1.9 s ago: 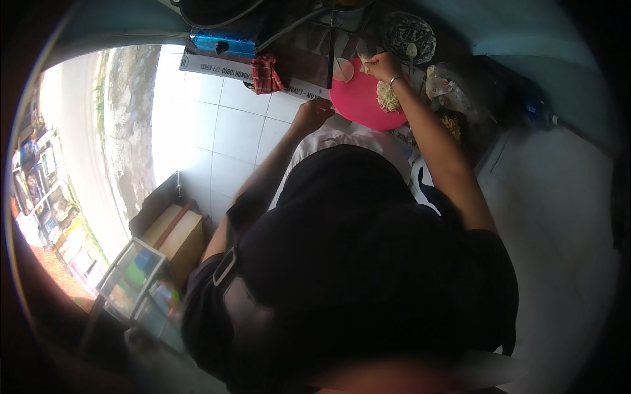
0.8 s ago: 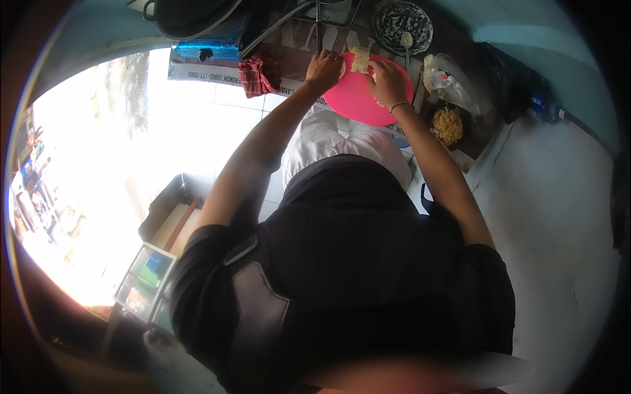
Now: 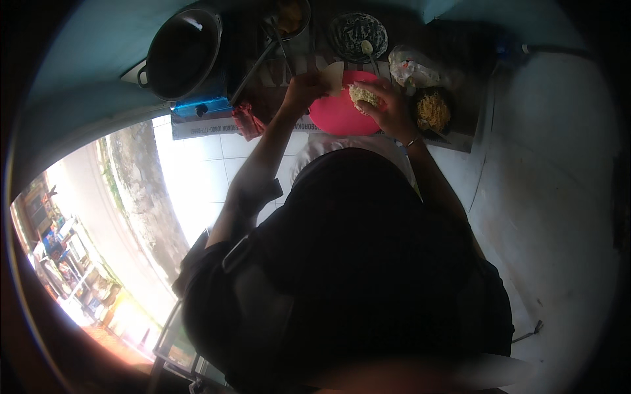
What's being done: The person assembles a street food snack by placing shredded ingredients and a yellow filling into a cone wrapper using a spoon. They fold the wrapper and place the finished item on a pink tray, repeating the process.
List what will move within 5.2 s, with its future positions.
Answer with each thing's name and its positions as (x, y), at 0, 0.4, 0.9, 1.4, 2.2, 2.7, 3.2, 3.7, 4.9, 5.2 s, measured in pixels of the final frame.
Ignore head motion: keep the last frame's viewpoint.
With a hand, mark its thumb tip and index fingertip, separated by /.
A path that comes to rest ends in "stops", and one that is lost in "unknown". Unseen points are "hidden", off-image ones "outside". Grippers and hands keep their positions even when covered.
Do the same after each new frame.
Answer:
thin pale dough wrapper: (332, 78) (352, 81) (353, 87) (363, 98) (365, 120) (346, 105) (352, 118) (341, 117) (399, 131) (410, 133)
left hand: (327, 87)/(328, 79) (338, 93)/(345, 81) (338, 97)/(347, 77) (346, 110)/(353, 80) (347, 116)/(360, 86) (334, 102)/(343, 77) (343, 103)/(352, 80) (330, 105)/(340, 81) (390, 135)/(393, 114) (400, 146)/(403, 135)
right hand: (360, 104)/(358, 84) (352, 112)/(348, 75) (383, 109)/(383, 76) (359, 111)/(373, 39) (359, 98)/(367, 40) (381, 92)/(387, 59) (356, 98)/(361, 94) (342, 99)/(344, 90) (442, 125)/(453, 110) (435, 128)/(441, 126)

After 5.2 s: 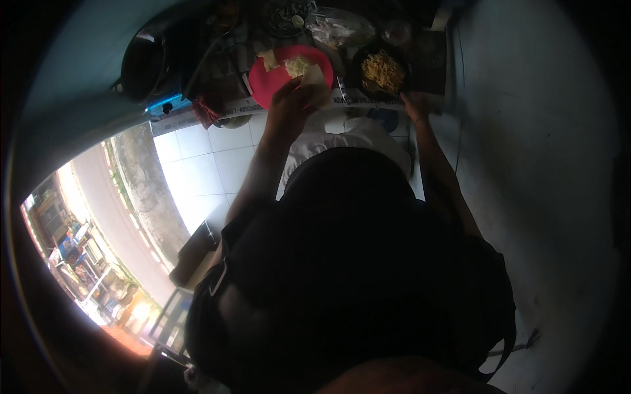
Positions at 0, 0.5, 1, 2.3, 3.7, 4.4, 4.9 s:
thin pale dough wrapper: (314, 85) (332, 90) (330, 88) (329, 88) (336, 88) stops
metal spoon: hidden (374, 82) (376, 88) (390, 95) (402, 100) stops
left hand: (315, 103)/(316, 90) (332, 107)/(334, 92) (327, 107)/(330, 91) (323, 93)/(325, 79) (329, 91)/(331, 81) stops
right hand: (401, 93)/(410, 92) (390, 87)/(389, 83) (389, 107)/(386, 94) (402, 111)/(395, 95) (411, 115)/(412, 102) (414, 108)/(412, 95) (409, 113)/(408, 101)

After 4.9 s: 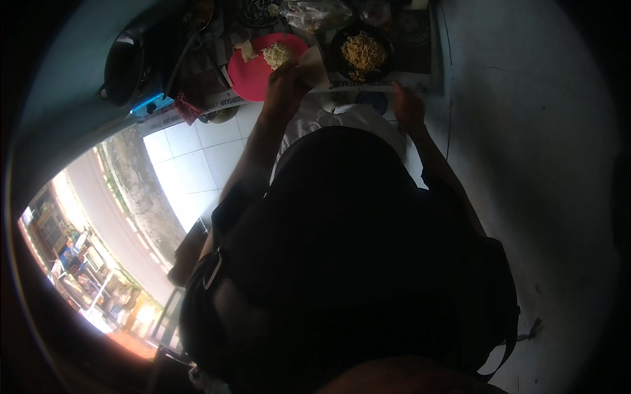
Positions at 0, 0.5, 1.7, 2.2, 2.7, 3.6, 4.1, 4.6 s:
metal spoon: (383, 82) (381, 82) (379, 80) (376, 73) (376, 75) (372, 80) (377, 77) (389, 64)
right hand: (395, 95)/(393, 82) (392, 96)/(390, 83) (398, 95)/(391, 81) (397, 88)/(387, 75) (392, 86)/(385, 75) (385, 85)/(382, 80) (392, 85)/(389, 81) (398, 58)/(398, 61)

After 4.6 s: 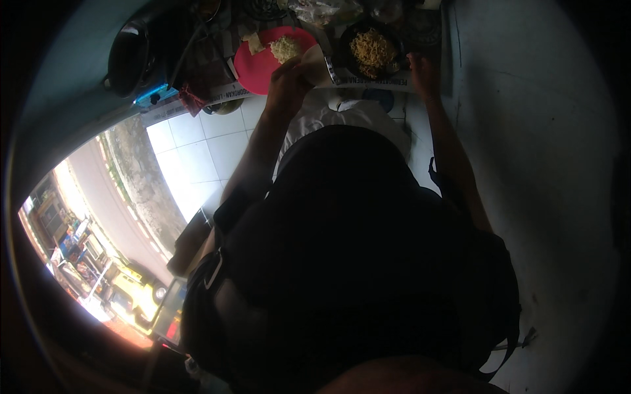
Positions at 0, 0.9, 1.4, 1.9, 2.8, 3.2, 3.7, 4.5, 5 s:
thin pale dough wrapper: (314, 65) (307, 64) (309, 67) (315, 67) (370, 44) (388, 19) (399, 14) (400, 7) outside
metal spoon: (400, 62) (393, 67) (377, 74) (386, 71) (417, 66) (406, 63) (419, 58) (424, 54) (426, 54)
left hand: (305, 69)/(310, 57) (297, 66)/(304, 57) (304, 74)/(308, 61) (312, 74)/(314, 66) (352, 33)/(368, 35) (366, 12)/(388, 10) (377, 10)/(399, 3) (376, 6)/outside outside
right hand: (410, 57)/(409, 60) (400, 59)/(400, 63) (394, 78)/(388, 76) (404, 80)/(398, 78) (437, 88)/(438, 76) (414, 101)/(412, 86) (420, 100)/(420, 87) (424, 108)/(427, 94) (414, 109)/(418, 97)

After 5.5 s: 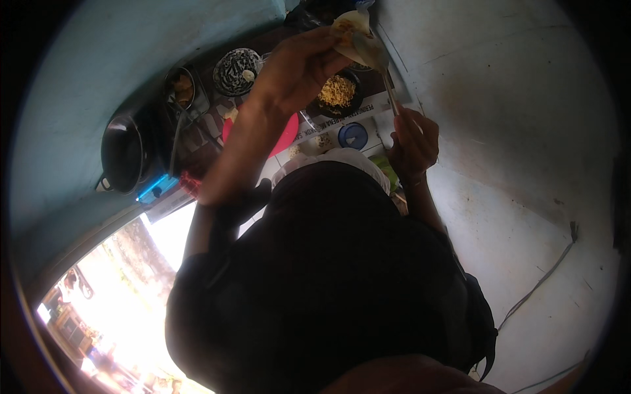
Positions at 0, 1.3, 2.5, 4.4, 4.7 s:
thin pale dough wrapper: (355, 37) (357, 53) (355, 58) (360, 49) (355, 46)
metal spoon: (385, 79) (401, 71) (411, 70) (394, 78) (390, 76)
left hand: (325, 34)/(345, 33) (340, 46)/(355, 45) (344, 53)/(350, 50) (345, 49)/(354, 41) (340, 48)/(350, 39)
right hand: (392, 123)/(393, 117) (427, 100)/(421, 88) (444, 84)/(436, 77) (430, 101)/(422, 92) (422, 100)/(415, 93)

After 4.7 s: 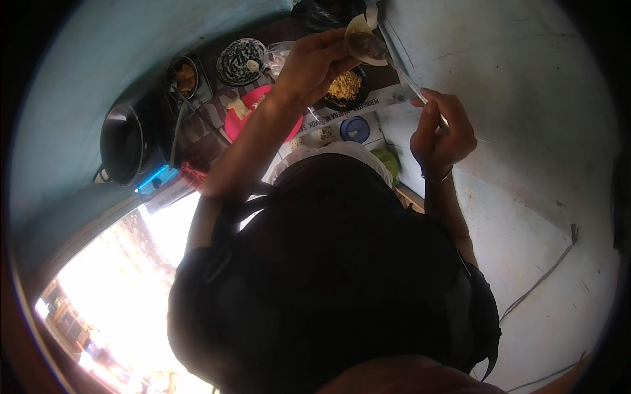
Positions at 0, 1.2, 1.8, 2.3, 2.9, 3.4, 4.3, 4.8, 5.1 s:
thin pale dough wrapper: (364, 40) (365, 44) (368, 42) (330, 55) (311, 74) (308, 80) (301, 87) (295, 85) (293, 81)
metal spoon: (399, 72) (412, 60) (412, 57) (371, 82) hidden hidden hidden hidden hidden
left hand: (349, 41)/(359, 33) (349, 43)/(358, 35) (350, 41)/(360, 34) (318, 62)/(324, 49) (302, 88)/(306, 70) (294, 96)/(297, 78) (279, 102)/(288, 86) (300, 109)/(283, 78) (300, 99)/(278, 70)
right hand: (430, 97)/(423, 90) (445, 89)/(438, 79) (452, 88)/(444, 76) (391, 81)/(386, 81) (351, 97)/(359, 83) (322, 106)/(315, 57) (313, 107)/(300, 73) (310, 92)/(307, 73) (307, 88)/(309, 72)

